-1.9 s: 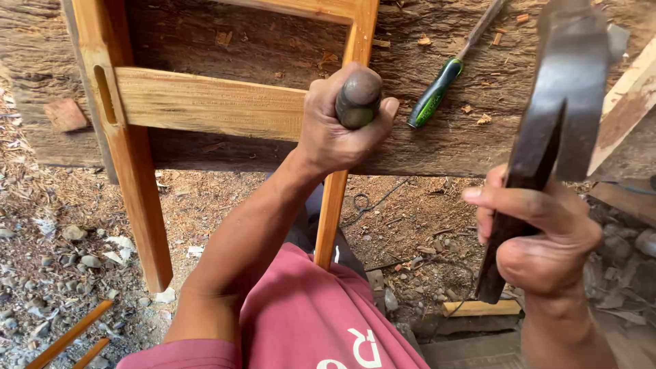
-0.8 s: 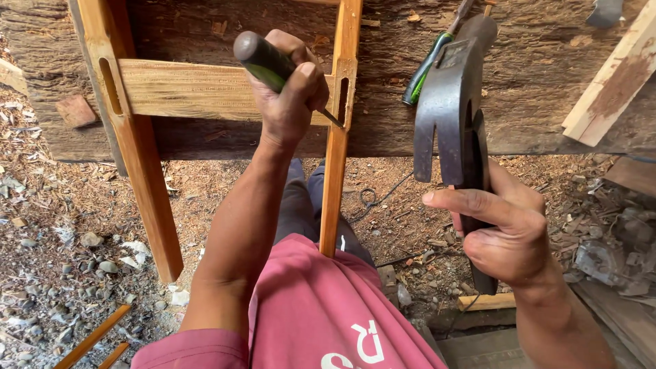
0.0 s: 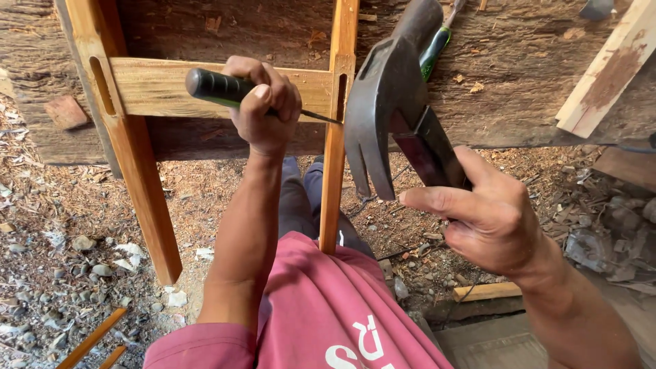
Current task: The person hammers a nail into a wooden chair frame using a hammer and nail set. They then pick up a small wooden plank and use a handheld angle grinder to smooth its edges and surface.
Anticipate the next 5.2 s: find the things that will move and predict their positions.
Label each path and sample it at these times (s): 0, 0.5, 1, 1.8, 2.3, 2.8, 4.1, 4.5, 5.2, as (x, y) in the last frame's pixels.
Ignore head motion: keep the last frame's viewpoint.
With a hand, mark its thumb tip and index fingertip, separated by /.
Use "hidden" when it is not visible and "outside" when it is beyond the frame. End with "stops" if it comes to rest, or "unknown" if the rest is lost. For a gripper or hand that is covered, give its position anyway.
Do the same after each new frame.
black claw hammer: (420, 144) (429, 209) (391, 182) (397, 184) (418, 183) (483, 162) (491, 185) (449, 191) (450, 158)
narrow chisel with green and black handle: (264, 100) (304, 115) (344, 130) (351, 136) (370, 120) (364, 41) (390, 115) (379, 96) (360, 60)
left hand: (268, 87)/(259, 88) (337, 119)/(338, 115) (366, 129)/(369, 128) (365, 127)/(358, 128) (392, 87)/(388, 90) (397, 34)/(383, 39) (413, 132)/(402, 122) (385, 144)/(367, 133) (396, 43)/(372, 51)
right hand: (455, 196)/(409, 194) (436, 222)/(431, 230) (429, 200)/(446, 220) (437, 197)/(452, 223) (445, 207)/(460, 233) (502, 209)/(475, 213) (483, 217)/(478, 233) (467, 216)/(472, 233) (466, 195)/(448, 207)

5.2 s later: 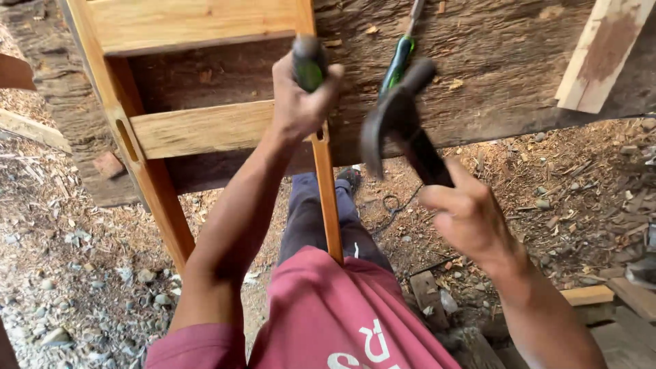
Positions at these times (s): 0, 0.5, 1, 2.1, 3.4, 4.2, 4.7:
black claw hammer: (422, 156) (442, 155) (437, 154) (428, 152) (426, 149) (418, 168) (428, 163)
narrow chisel with green and black handle: (311, 82) (296, 46) (308, 40) (283, 45) (220, 83) (117, 318) (74, 308)
left hand: (338, 63)/(320, 73) (322, 24)/(313, 23) (325, 5)/(329, 20) outside/(299, 11) (223, 16)/(229, 63) (120, 307)/(132, 306) (73, 296)/(84, 293)
right hand: (444, 189)/(427, 203) (449, 180)/(433, 180) (439, 177)/(428, 180) (431, 176)/(423, 181) (428, 174)/(422, 180) (414, 171)/(407, 178) (421, 164)/(417, 170)

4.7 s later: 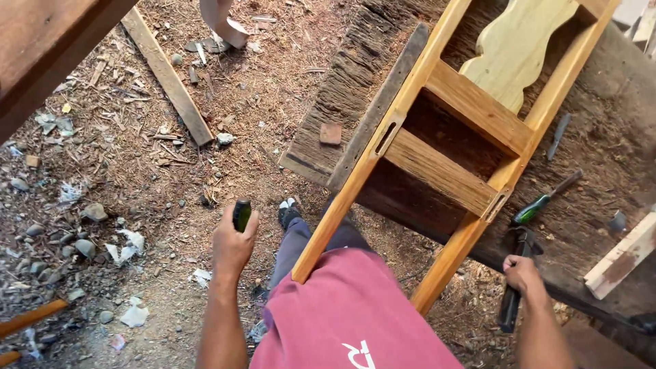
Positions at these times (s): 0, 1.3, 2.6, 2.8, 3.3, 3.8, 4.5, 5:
black claw hammer: (518, 272) (525, 285) (512, 277) (512, 279) (506, 274) (504, 269) stops
narrow chisel with green and black handle: (240, 223) (429, 82) (433, 80) (431, 81) (438, 63) (446, 73) (440, 48) (439, 65)
left hand: (256, 214)/(249, 215) (451, 83)/(445, 81) (451, 82)/(445, 80) (444, 87)/(439, 86) (467, 61)/(449, 66) (467, 71)/(454, 72) (469, 44)/(446, 48) (458, 63)/(451, 62)
right hand: (509, 269)/(507, 272) (520, 286)/(512, 287) (511, 284)/(501, 277) (509, 281)/(500, 277) (502, 280)/(494, 274) (500, 275)/(492, 268) (496, 276)/(490, 273) (497, 277)/(491, 274)

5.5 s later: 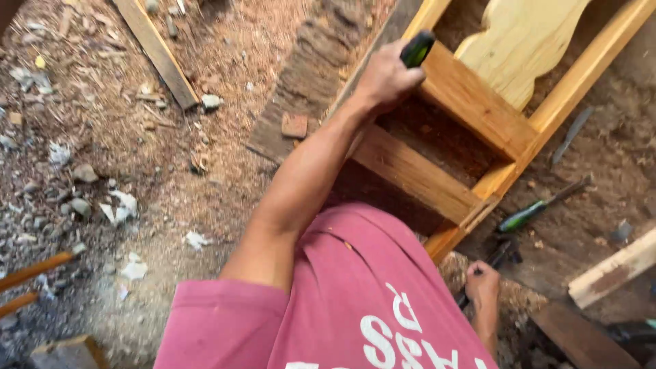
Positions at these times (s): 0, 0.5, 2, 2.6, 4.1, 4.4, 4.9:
black claw hammer: (487, 269) (487, 267) (503, 269) (507, 269) (512, 272) (509, 257) (507, 207)
narrow chisel with green and black handle: (408, 62) (419, 42) (308, 184) (282, 217) (591, 337) (632, 301) (627, 282)
left hand: (422, 72)/(414, 67) (447, 48)/(445, 33) (323, 185)/(316, 168) (311, 195)/(292, 193) (436, 295)/(429, 298) (491, 290)/(477, 273) (502, 249)/(501, 235)
right hand: (476, 274)/(469, 272) (473, 274)/(467, 272) (490, 259)/(482, 258) (497, 264)/(496, 258) (554, 340)/(559, 328) (608, 306)/(607, 294) (592, 307)/(604, 288)

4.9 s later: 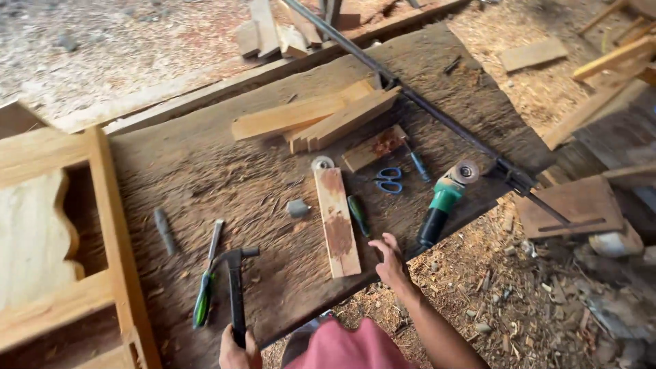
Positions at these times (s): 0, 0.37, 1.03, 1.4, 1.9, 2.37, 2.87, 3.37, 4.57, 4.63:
black claw hammer: (237, 292) (227, 247) (229, 264) stops
wooden rail with tenon ends: (357, 121) (357, 121) (357, 121) (371, 120) (351, 174) (344, 213) (285, 276) (276, 277) stops
wooden rail with tenon ends: (340, 120) (340, 120) (340, 120) (340, 120) (340, 120) (340, 120) (340, 120) (340, 120) (327, 123) (331, 129)
left hand: (249, 331)/(234, 324) (236, 265)/(219, 260) (327, 158)/(324, 139) (329, 152)/(329, 137) (307, 211)/(314, 216) (315, 278)/(328, 276) (294, 343)/(281, 333) (272, 327)/(285, 315) unknown
right hand: (388, 266)/(372, 246) (397, 234)/(387, 217) (395, 223)/(394, 220) (392, 219)/(394, 216) (396, 211)/(393, 213) (357, 182)/(333, 179) (311, 261)/(300, 235) (307, 238)/(273, 222) (342, 121)/(341, 123) (347, 125)/(346, 127)

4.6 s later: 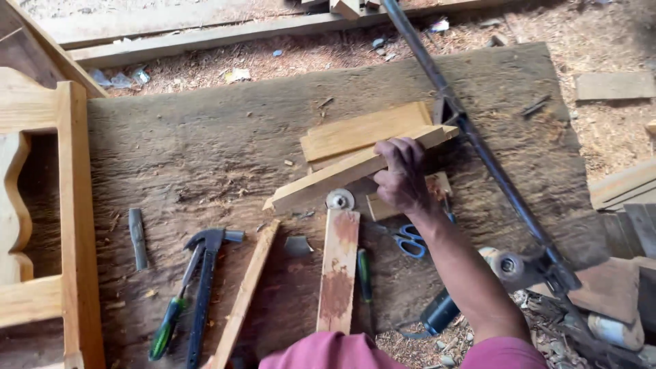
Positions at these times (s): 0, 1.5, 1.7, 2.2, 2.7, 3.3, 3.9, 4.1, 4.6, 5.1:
wooden rail with tenon ends: (246, 292) (244, 298) (244, 298) (245, 300) (265, 275) (316, 246) (288, 325) (283, 332) (262, 326) (255, 304)
wooden rail with tenon ends: (359, 169) outside outside outside outside (207, 357) (221, 343) (220, 364) (242, 345) (239, 312)
left hand: (219, 333)/(226, 334) outside outside outside outside outside outside outside outside outside/(217, 362)
right hand: (379, 176)/(378, 178) (305, 310)/(285, 312) (308, 313)/(284, 317) (273, 337)/(230, 307) (284, 294)/(263, 290) (328, 308)/(340, 289) (309, 346)/(316, 338) (287, 355)/(292, 355) (317, 320)/(311, 326) (391, 313)/(382, 315)

